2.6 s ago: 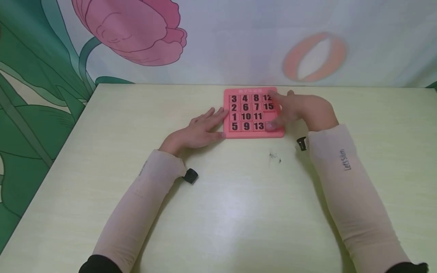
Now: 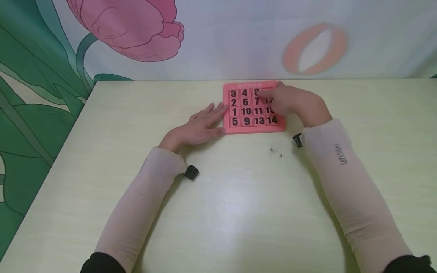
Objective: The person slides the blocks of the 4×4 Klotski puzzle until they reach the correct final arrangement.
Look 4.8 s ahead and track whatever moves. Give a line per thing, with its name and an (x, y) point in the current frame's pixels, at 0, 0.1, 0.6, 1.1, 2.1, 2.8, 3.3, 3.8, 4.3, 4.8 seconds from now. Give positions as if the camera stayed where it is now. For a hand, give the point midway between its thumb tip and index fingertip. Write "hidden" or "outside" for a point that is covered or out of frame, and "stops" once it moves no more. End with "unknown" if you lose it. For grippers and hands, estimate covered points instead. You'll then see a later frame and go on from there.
number 4 tile: (244, 93) (244, 93) (244, 93) (244, 93) (244, 93) (256, 92) hidden hidden hidden hidden
number 3 tile: (234, 93) (234, 93) (234, 93) (234, 93) (234, 93) (234, 93) (234, 93) (244, 93) stops
number 2 tile: (234, 102) (234, 102) (234, 102) (234, 102) (234, 102) (234, 102) (234, 102) (234, 102) (234, 102) (232, 93)
right hand: (262, 101) (266, 100) (257, 100) (267, 99) (255, 98) (258, 99) (235, 101) (247, 100) (242, 109) (238, 106)

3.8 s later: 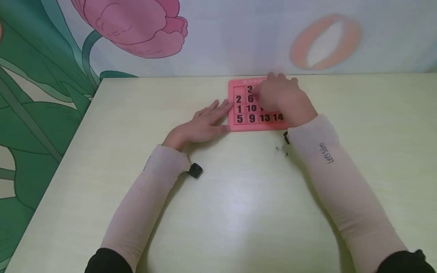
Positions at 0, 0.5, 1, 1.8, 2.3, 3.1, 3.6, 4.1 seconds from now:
number 2 tile: (238, 99) (239, 99) (237, 90) stops
number 1 tile: (239, 109) (239, 109) (239, 109) (239, 100) stops
number 5 tile: (240, 119) (240, 119) (240, 119) (240, 119) (240, 117) (240, 113) (240, 108) (240, 108)
right hand: (253, 96) (247, 106) (243, 103) (243, 111) (246, 123) (246, 123) (254, 113) (254, 118)

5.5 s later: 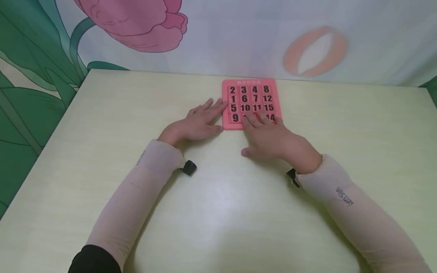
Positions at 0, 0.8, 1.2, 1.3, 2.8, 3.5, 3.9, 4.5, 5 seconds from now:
number 14 tile: (270, 118) (267, 117) hidden hidden (258, 118) stops
right hand: (240, 135) (240, 135) (245, 129) (248, 126) (255, 116) (252, 112) (251, 111) (241, 111) (247, 111)

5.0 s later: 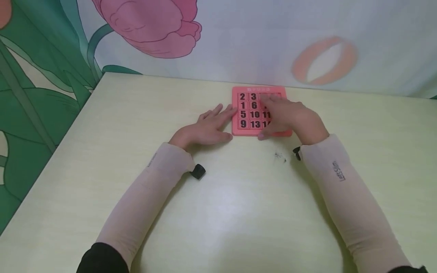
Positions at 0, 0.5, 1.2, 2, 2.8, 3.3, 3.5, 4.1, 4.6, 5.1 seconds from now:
number 3 tile: (253, 96) (253, 97) (261, 97) hidden (264, 96) hidden hidden hidden hidden hidden
number 2 tile: (242, 96) (242, 96) (242, 96) (243, 97) (254, 97) stops
number 5 tile: (243, 114) (243, 114) (243, 114) (243, 114) (243, 114) (243, 114) (243, 114) (243, 111) (243, 108) (243, 105)
right hand: (255, 118) (250, 115) (255, 111) (241, 105) (242, 112) (243, 104) (244, 102) unknown

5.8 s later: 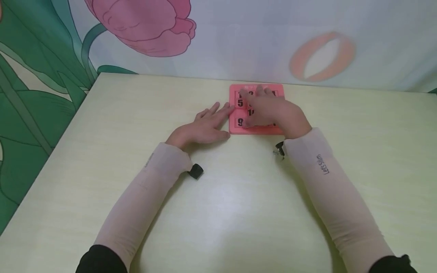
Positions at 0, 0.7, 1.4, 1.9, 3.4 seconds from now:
number 9 tile: (240, 122) (240, 121) (240, 112) stops
number 13 tile: (253, 122) (253, 122) (253, 122) (246, 122) (239, 123)
right hand: (241, 109) (240, 111) (247, 104) (249, 106) (265, 104)

